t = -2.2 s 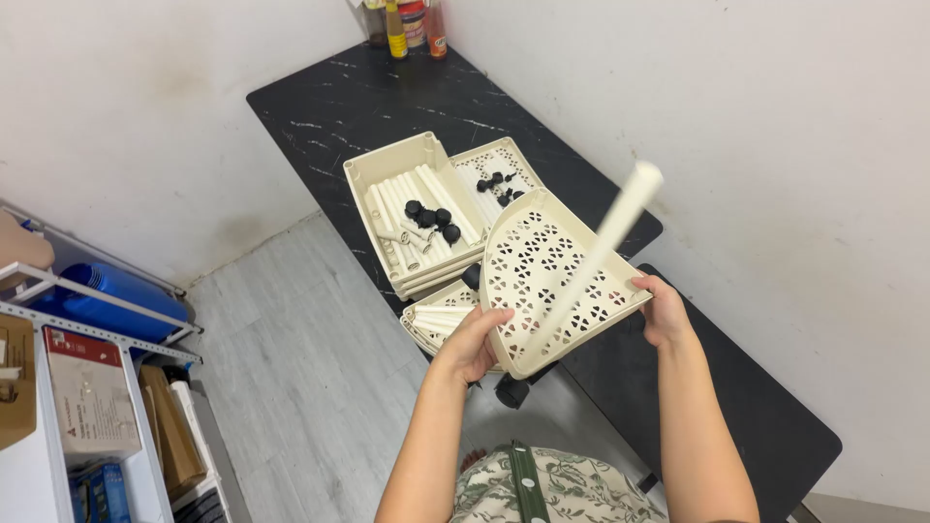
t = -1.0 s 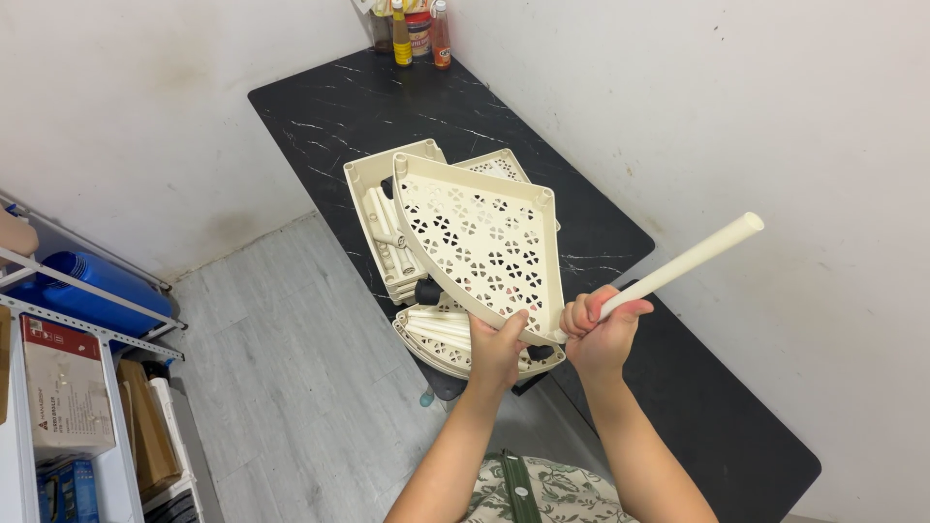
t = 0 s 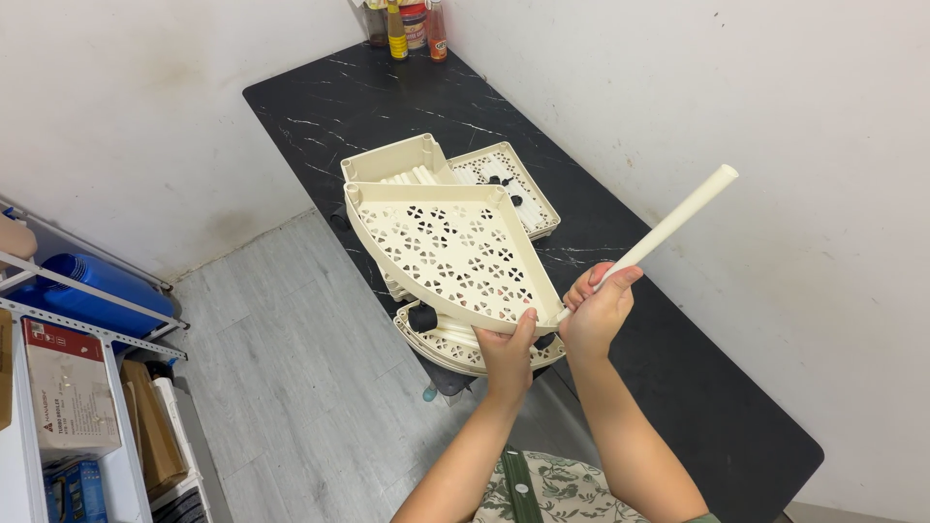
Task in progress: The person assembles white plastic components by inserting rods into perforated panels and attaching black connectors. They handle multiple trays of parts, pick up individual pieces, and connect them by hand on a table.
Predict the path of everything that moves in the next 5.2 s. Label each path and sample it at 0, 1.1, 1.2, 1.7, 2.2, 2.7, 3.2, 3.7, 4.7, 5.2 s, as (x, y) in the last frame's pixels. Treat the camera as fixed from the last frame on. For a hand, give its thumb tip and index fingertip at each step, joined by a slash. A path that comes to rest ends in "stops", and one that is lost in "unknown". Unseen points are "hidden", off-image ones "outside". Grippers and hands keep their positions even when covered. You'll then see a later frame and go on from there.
cream perforated corner tray: (450, 254) (434, 255) (435, 253) (508, 251) (450, 252) (468, 246) (475, 246) (451, 251) (471, 245) (466, 244)
white plastic rod: (650, 241) (670, 240) (670, 238) (641, 233) (643, 240) (646, 239) (646, 229) (649, 231) (658, 240) (665, 242)
black caster wheel: (545, 340) hidden hidden (541, 359) (540, 340) (542, 343) (542, 346) (540, 339) (544, 346) (543, 346)
black caster wheel: (421, 317) (420, 331) (420, 331) (442, 283) (417, 314) (421, 295) (425, 294) (419, 313) (424, 298) (423, 300)
left hand: (531, 311)/(501, 296) (536, 314)/(500, 299) (537, 315)/(500, 299) (516, 306)/(516, 282) (519, 311)/(490, 293) (516, 308)/(500, 285) (517, 308)/(506, 285) (529, 312)/(496, 291) (523, 309)/(509, 289) (523, 311)/(506, 291)
right hand: (645, 272)/(597, 280) (641, 279)/(601, 272) (647, 277)/(599, 278) (624, 270)/(586, 317) (595, 282)/(588, 268) (628, 273)/(583, 304) (631, 271)/(584, 300) (596, 272)/(596, 261) (642, 284)/(591, 302) (649, 285)/(596, 299)

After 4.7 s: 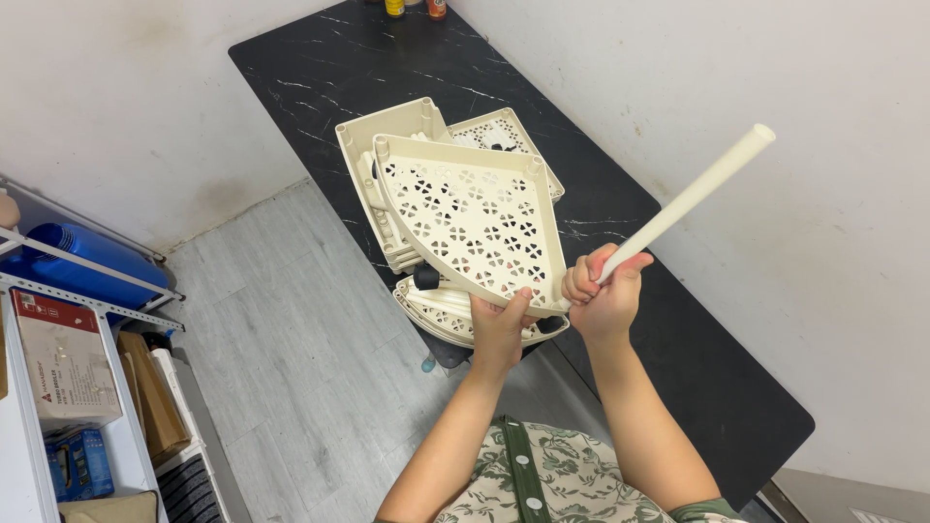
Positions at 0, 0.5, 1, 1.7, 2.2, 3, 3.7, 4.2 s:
cream perforated corner tray: (474, 221) (468, 220) (431, 218) (381, 221) (380, 225) (444, 220) (559, 195) (541, 167)
white plastic rod: (670, 214) (677, 216) (671, 217) (582, 205) (490, 300) hidden hidden hidden
black caster wheel: hidden hidden hidden hidden hidden hidden (674, 189) (639, 216)
black caster wheel: (549, 324) (548, 323) (517, 313) (477, 299) (472, 310) (505, 330) hidden hidden
black caster wheel: (426, 276) (425, 278) (411, 296) (349, 291) (347, 289) (388, 273) hidden hidden
left hand: (528, 287)/(513, 266) (528, 288)/(509, 268) (530, 289)/(491, 269) (436, 277)/(413, 259) (430, 286)/(411, 266) (474, 296)/(455, 266) (485, 277)/(449, 250) (508, 224)/(525, 206)
right hand: (652, 260)/(598, 278) (659, 260)/(603, 275) (636, 254)/(604, 247) (572, 242)/(566, 226) (509, 305)/(503, 294) (549, 251)/(525, 251) (591, 247)/(591, 220) (557, 274)/(580, 237)

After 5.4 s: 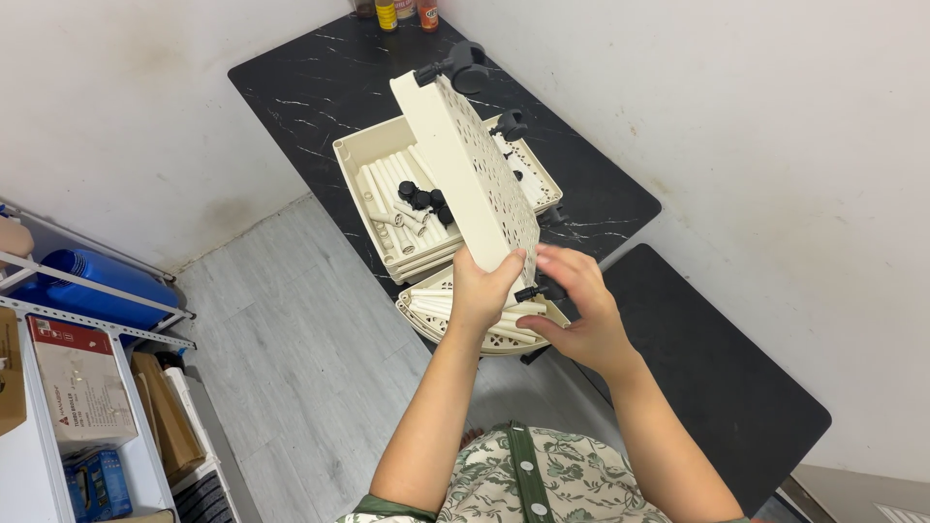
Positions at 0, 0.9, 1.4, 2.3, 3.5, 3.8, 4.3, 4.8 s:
cream perforated corner tray: (472, 182) (492, 181) (458, 198) (493, 214) (501, 223) (490, 214) (429, 199) (409, 203)
black caster wheel: (546, 292) (539, 293) (550, 256) (568, 268) (575, 243) (569, 237) (552, 243) (506, 305)
black caster wheel: (554, 218) (554, 208) (554, 203) hidden (631, 233) (612, 226) (530, 217) (508, 219)
black caster wheel: (510, 125) (516, 135) (482, 140) (526, 169) (538, 177) (526, 164) (463, 146) (442, 151)
left hand: (521, 252)/(520, 232) (525, 260)/(520, 262) (513, 248)/(503, 231) (538, 263)/(532, 246) (534, 273)/(527, 248) (527, 272)/(515, 247) (470, 263)/(459, 242) (448, 262)/(436, 242)
right hand: (523, 324)/(541, 263) (518, 306)/(524, 297) (533, 285)/(552, 248) (551, 267)/(567, 256) (555, 239)/(577, 227) (552, 231)/(573, 222) (584, 242)/(566, 235) (518, 314)/(518, 302)

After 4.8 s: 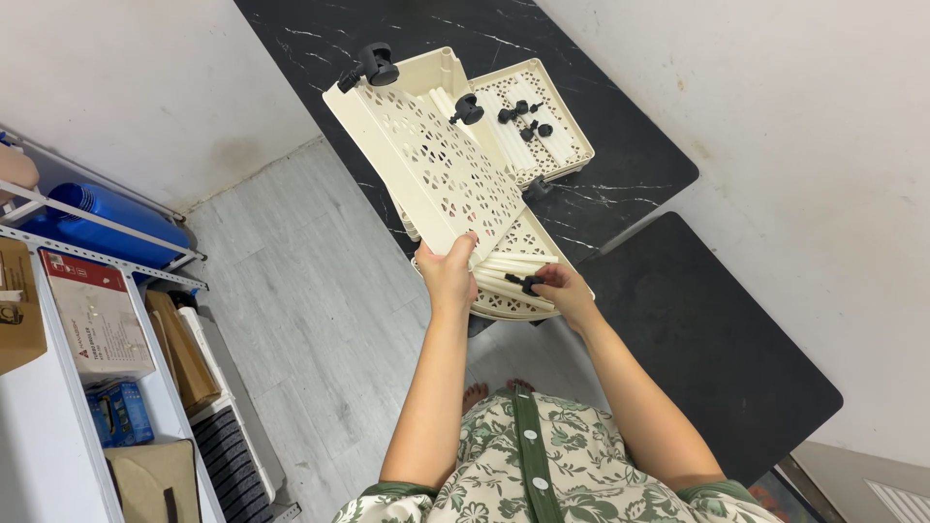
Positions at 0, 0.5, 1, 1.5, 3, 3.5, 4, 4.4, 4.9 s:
cream perforated corner tray: (429, 167) (440, 170) (503, 184) (525, 183) (446, 170) (453, 164) (445, 163) (448, 169) (453, 175)
black caster wheel: (532, 285) (504, 318) stops
black caster wheel: (538, 189) (551, 193) (642, 223) (676, 253) (613, 237) stops
black caster wheel: (468, 109) (480, 115) (558, 118) (586, 136) (526, 105) (533, 103) (528, 102) (528, 107) (529, 112)
left hand: (469, 234)/(457, 211) (474, 237)/(463, 215) (487, 248)/(486, 215) (452, 270)/(501, 209) (563, 237)/(554, 216) (564, 239)/(556, 221) stops
right hand: (535, 289)/(536, 276) (534, 289)/(522, 280) (624, 233)/(621, 223) (627, 236)/(612, 215) (582, 216)/(609, 215) stops

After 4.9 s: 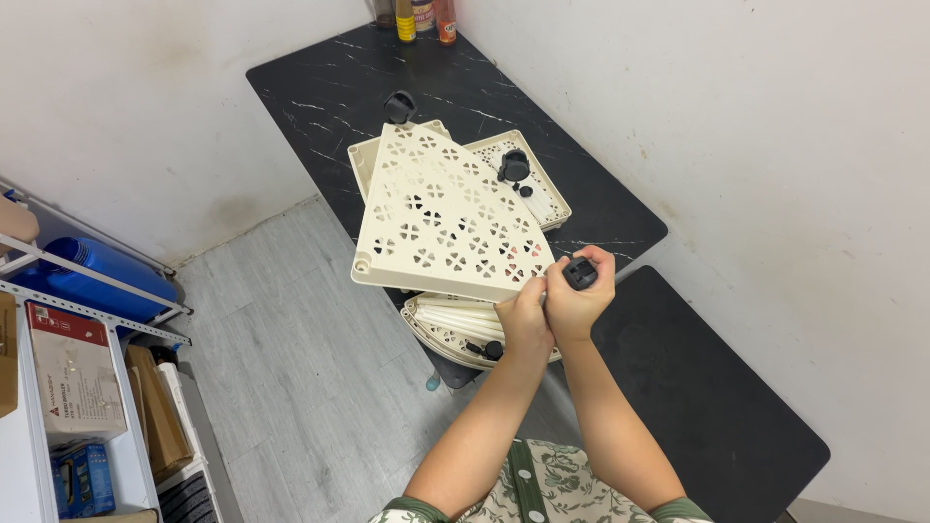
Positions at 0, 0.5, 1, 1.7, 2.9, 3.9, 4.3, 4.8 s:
cream perforated corner tray: (448, 218) (443, 211) (449, 211) (409, 208) (446, 205) (469, 236) (469, 237) (458, 224)
black caster wheel: (580, 273) (584, 269) (574, 269) (542, 291) (516, 313) stops
black caster wheel: (514, 166) (513, 163) (522, 174) (487, 188) (531, 218) (556, 274) (539, 279) (536, 269)
left hand: (544, 281)/(538, 265) (543, 279)/(536, 267) (533, 282)/(523, 261) (471, 283)/(465, 262) (478, 310)/(476, 279) (534, 282)/(528, 262) (504, 271)/(498, 257) (501, 263)/(498, 249)
right hand: (562, 259)/(580, 256) (562, 257)/(582, 252) (580, 235)/(579, 250) (561, 285)/(540, 281) (549, 258)/(570, 231) (533, 260)/(546, 260) (513, 264)/(532, 262) (517, 251)/(529, 255)

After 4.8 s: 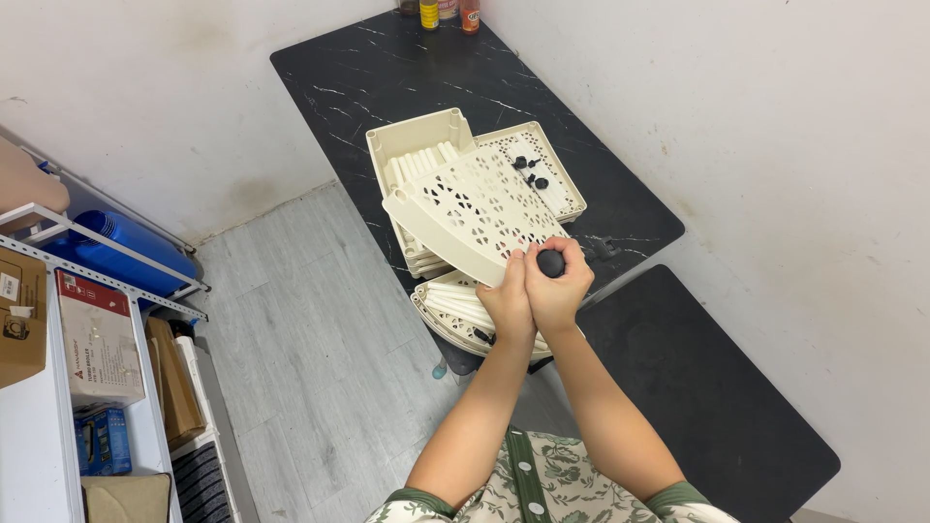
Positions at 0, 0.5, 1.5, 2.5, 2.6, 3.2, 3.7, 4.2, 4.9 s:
cream perforated corner tray: (474, 215) (484, 225) (489, 221) (497, 223) (494, 225) (491, 212) (469, 225) (469, 225) (532, 212)
black caster wheel: (551, 263) (540, 263) (540, 265) (547, 264) (547, 262) (549, 260) (546, 262) (548, 264) (551, 288)
left hand: (515, 256)/(513, 242) (507, 260)/(506, 251) (511, 262)/(514, 254) (517, 257)/(520, 248) (515, 258)/(515, 245) (518, 262)/(514, 247) (507, 249)/(508, 239) (514, 253)/(524, 254) (546, 266)/(541, 274)
right hand: (532, 244)/(544, 249) (524, 253)/(532, 251) (525, 255)/(532, 252) (531, 250)/(540, 249) (531, 250)/(540, 249) (532, 248)/(539, 248) (558, 234)/(537, 253) (560, 237)/(539, 258) (534, 299)/(543, 311)

